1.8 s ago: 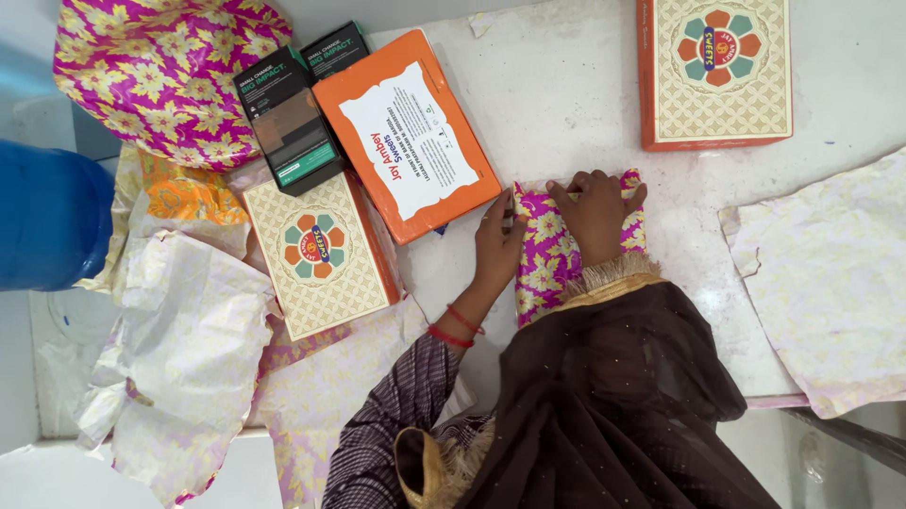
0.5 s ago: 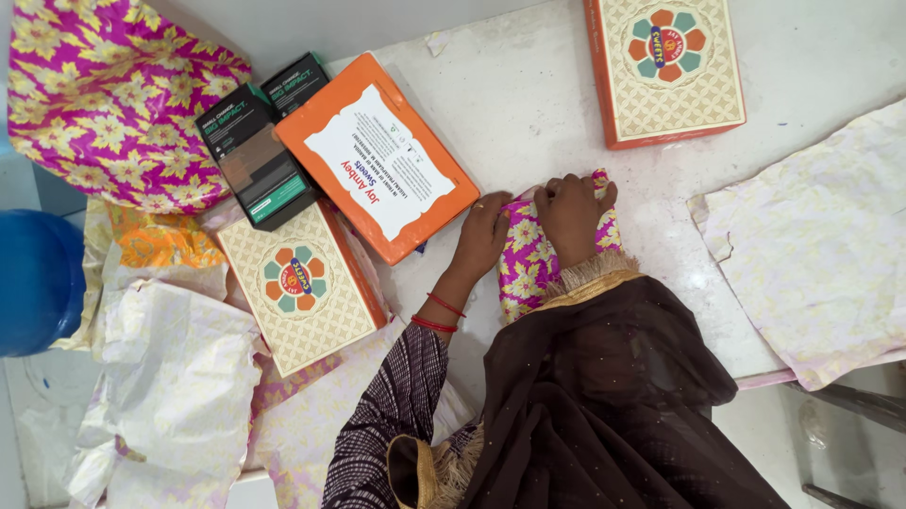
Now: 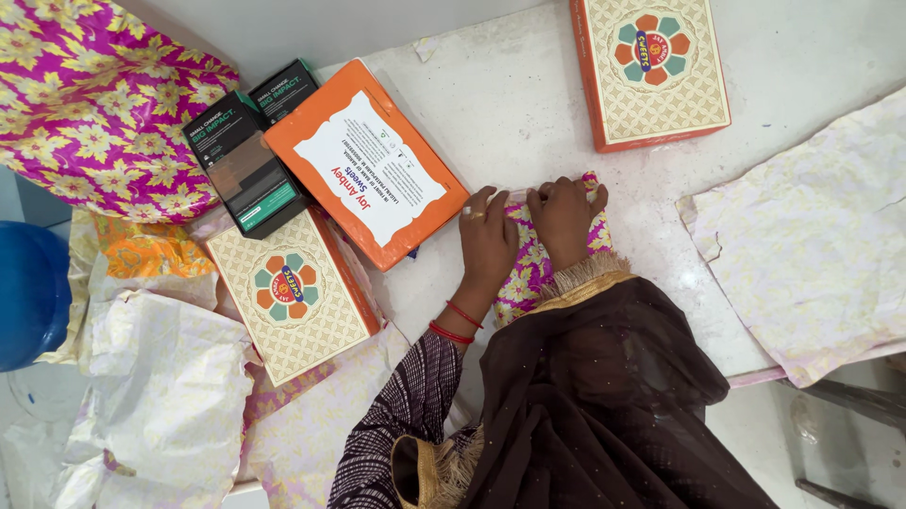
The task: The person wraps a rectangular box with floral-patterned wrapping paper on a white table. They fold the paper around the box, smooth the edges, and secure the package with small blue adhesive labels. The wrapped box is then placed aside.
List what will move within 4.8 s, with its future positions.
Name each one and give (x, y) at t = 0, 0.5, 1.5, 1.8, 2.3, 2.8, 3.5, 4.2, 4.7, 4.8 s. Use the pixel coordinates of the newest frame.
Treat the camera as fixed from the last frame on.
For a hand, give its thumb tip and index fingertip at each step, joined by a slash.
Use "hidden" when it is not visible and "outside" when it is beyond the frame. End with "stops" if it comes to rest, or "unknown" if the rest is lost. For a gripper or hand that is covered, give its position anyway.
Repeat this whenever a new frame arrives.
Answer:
left hand: (508, 218)/(504, 197) (513, 214)/(509, 211) (515, 214)/(484, 179) (513, 216)/(482, 182) (521, 218)/(521, 201) (531, 219)/(534, 197) (532, 218)/(534, 202) (531, 217)/(513, 188) (496, 184)/(497, 182) (502, 177)/(503, 178)
right hand: (530, 192)/(539, 202) (528, 193)/(539, 205) (526, 192)/(539, 205) (526, 190)/(539, 201) (531, 186)/(542, 196) (539, 176)/(563, 157) (583, 187)/(597, 185) (584, 186)/(589, 181) (582, 183)/(584, 185) (583, 184)/(583, 186)

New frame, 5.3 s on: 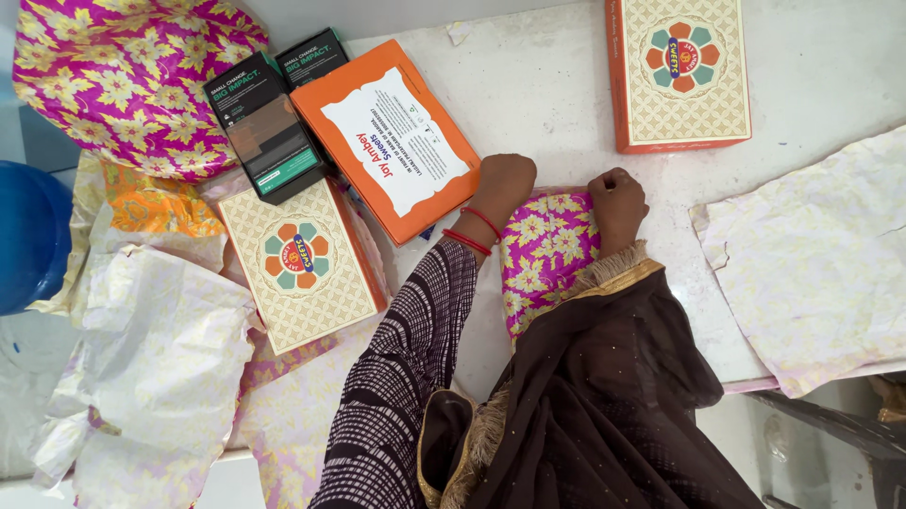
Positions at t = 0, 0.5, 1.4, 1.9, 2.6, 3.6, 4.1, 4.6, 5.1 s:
box wrapped in magenta floral paper: (552, 254) (551, 256) (556, 263) (547, 266) (569, 280) (553, 294) stops
left hand: (520, 175)/(520, 181) (525, 189)/(523, 191) (573, 218)/(548, 191) (583, 218)/(567, 197) (588, 217)/(564, 190) (554, 232)/(523, 218) stops
right hand: (597, 181)/(599, 184) (605, 177)/(603, 181) (616, 172)/(602, 187) (611, 169)/(606, 176) (659, 419)/(667, 405) (612, 372)/(632, 372) (625, 370)/(629, 375) (619, 364)/(640, 362) (602, 377)/(631, 364)

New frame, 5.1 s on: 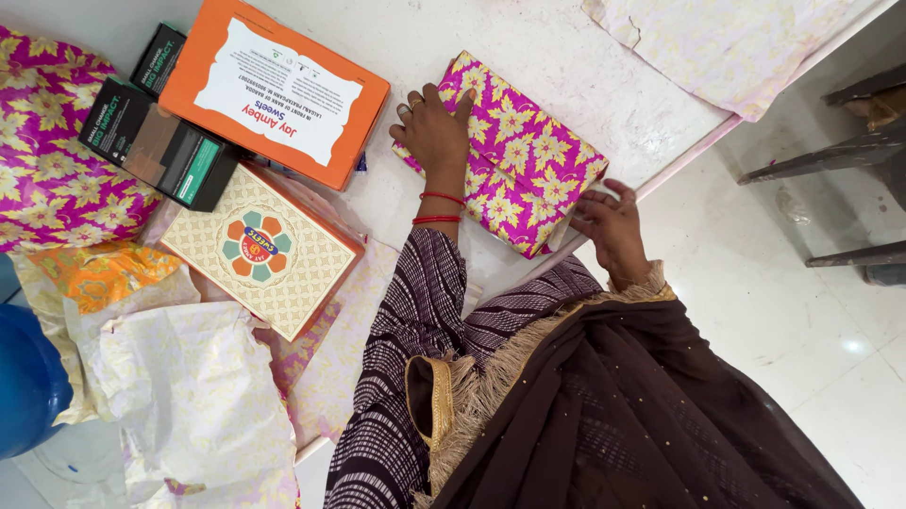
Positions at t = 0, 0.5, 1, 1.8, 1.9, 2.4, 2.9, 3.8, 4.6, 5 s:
box wrapped in magenta floral paper: (505, 154) (505, 154) (505, 157) (532, 78) (514, 92) (493, 135) (496, 152) stops
left hand: (471, 96)/(437, 103) (470, 96)/(436, 102) (467, 98)/(433, 101) (300, 113)/(364, 76) (296, 139)/(355, 95) (344, 190)/(371, 164) (417, 185)/(397, 172) (439, 213)/(410, 200) (424, 229)/(415, 219) (424, 227)/(411, 218)
right hand: (587, 204)/(607, 181) (563, 206)/(578, 196) (555, 208)/(584, 185) (739, 93)/(667, 60) (740, 88)/(650, 100) (675, 67)/(606, 108) (586, 100)/(580, 105) (577, 173)/(586, 133) (598, 148)/(604, 131) (595, 149)/(595, 143)

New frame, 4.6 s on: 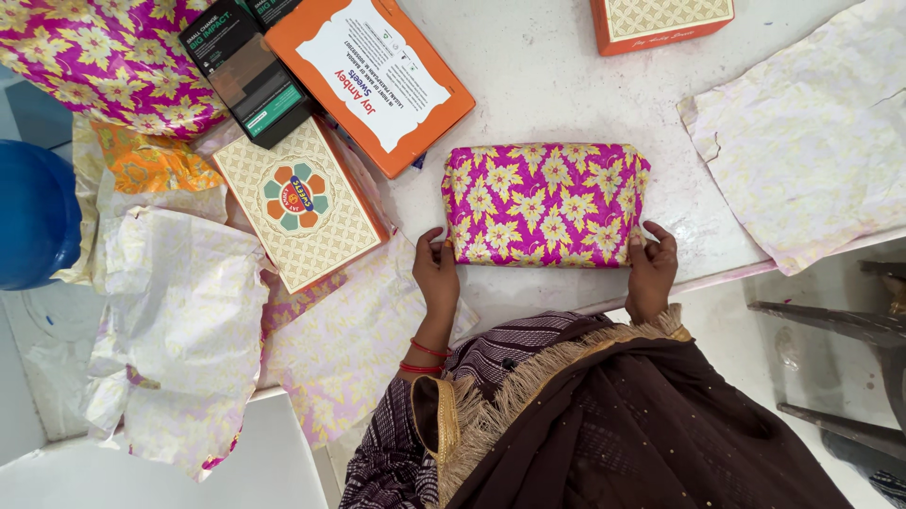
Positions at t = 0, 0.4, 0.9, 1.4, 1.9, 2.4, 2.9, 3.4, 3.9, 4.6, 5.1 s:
box wrapped in magenta floral paper: (544, 205) (540, 203) (540, 202) (540, 204) (553, 159) outside outside outside outside outside outside
left hand: (447, 242)/(443, 229) (448, 241)/(440, 228) (446, 237)/(451, 209) (476, 210)/(457, 175) (481, 171)/(450, 123) outside outside (439, 1)/outside outside outside outside
right hand: (634, 237)/(646, 223) (630, 236)/(633, 230) (633, 241)/(632, 209) (603, 239)/(626, 167) (614, 213)/(647, 132) outside outside outside outside outside outside

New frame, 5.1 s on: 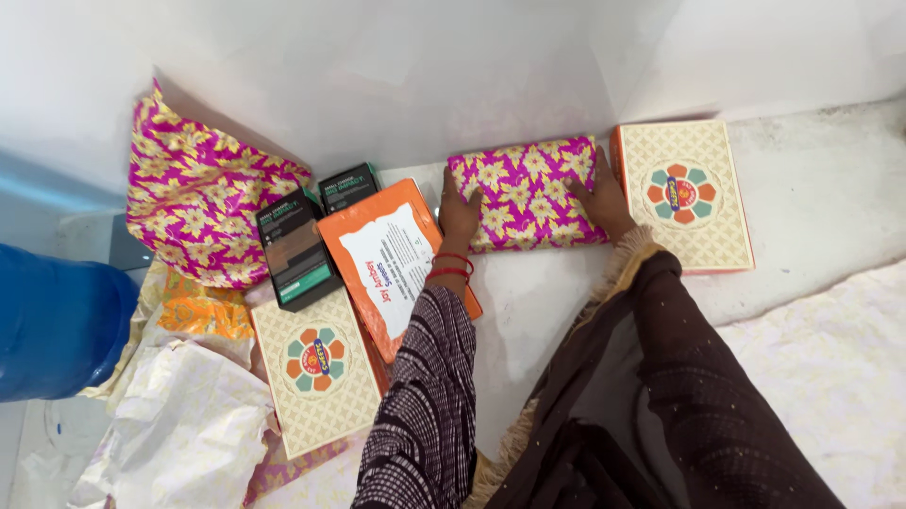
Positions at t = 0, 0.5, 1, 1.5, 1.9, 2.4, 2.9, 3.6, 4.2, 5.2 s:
orange Jay Ambey sweets box with cream lid: (394, 266) (394, 266) (394, 266) (394, 266) (394, 266) (394, 266) (394, 267) (390, 341) (590, 434) (584, 421)
left hand: (479, 191)/(444, 168) (481, 194)/(455, 194) (480, 198)/(434, 180) (372, 336)/(321, 321) (372, 436)/(323, 419) (411, 387)/(407, 362) (402, 316)/(417, 321) (388, 389)/(351, 381) (565, 500)/(567, 489) (576, 508)/(565, 485)
right hand: (566, 178)/(599, 146) (570, 191)/(603, 163) (565, 201)/(608, 166) (717, 268)/(763, 253) (676, 318)/(707, 290) (796, 475)/(834, 454) outside outside outside outside

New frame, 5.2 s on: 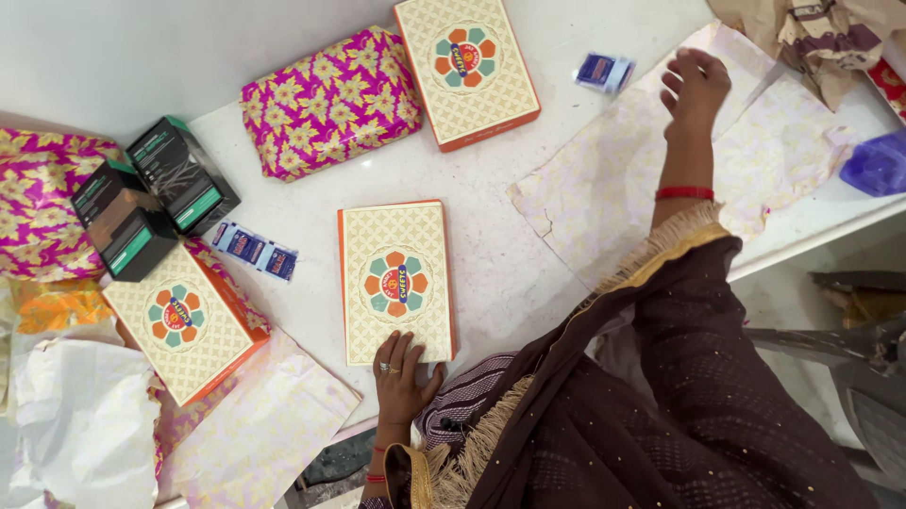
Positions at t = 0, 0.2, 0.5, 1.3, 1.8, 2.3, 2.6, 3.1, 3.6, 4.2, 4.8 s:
orange Jay Ambey sweets box with cream lid: (395, 283) (397, 284) (395, 282) (396, 281) (367, 257) (252, 263) (238, 248) (221, 240) (214, 250) stops
torn pale sheet of wrapping paper: (665, 170) (665, 170) (678, 171) (645, 229) (593, 269) (471, 278) (479, 273) (473, 270) (468, 278) stops
left hand: (437, 363)/(420, 347) (437, 364)/(420, 347) (439, 363)/(421, 346) (398, 358)/(403, 330) (351, 332)/(362, 314) (262, 359)/(203, 335) (231, 342)/(167, 324) (170, 317)/(135, 314) (524, 281)/(521, 228) (535, 284)/(536, 233) (536, 283)/(538, 231)
right hand: (682, 56)/(687, 56) (711, 109)/(731, 99) (742, 213)/(797, 233) (682, 289)/(698, 289) (594, 333)/(620, 335) (477, 351)/(496, 342) (531, 345)/(552, 343) (610, 285)/(627, 280) (593, 250)/(606, 245) (636, 155)/(643, 152) (625, 101)/(627, 96)

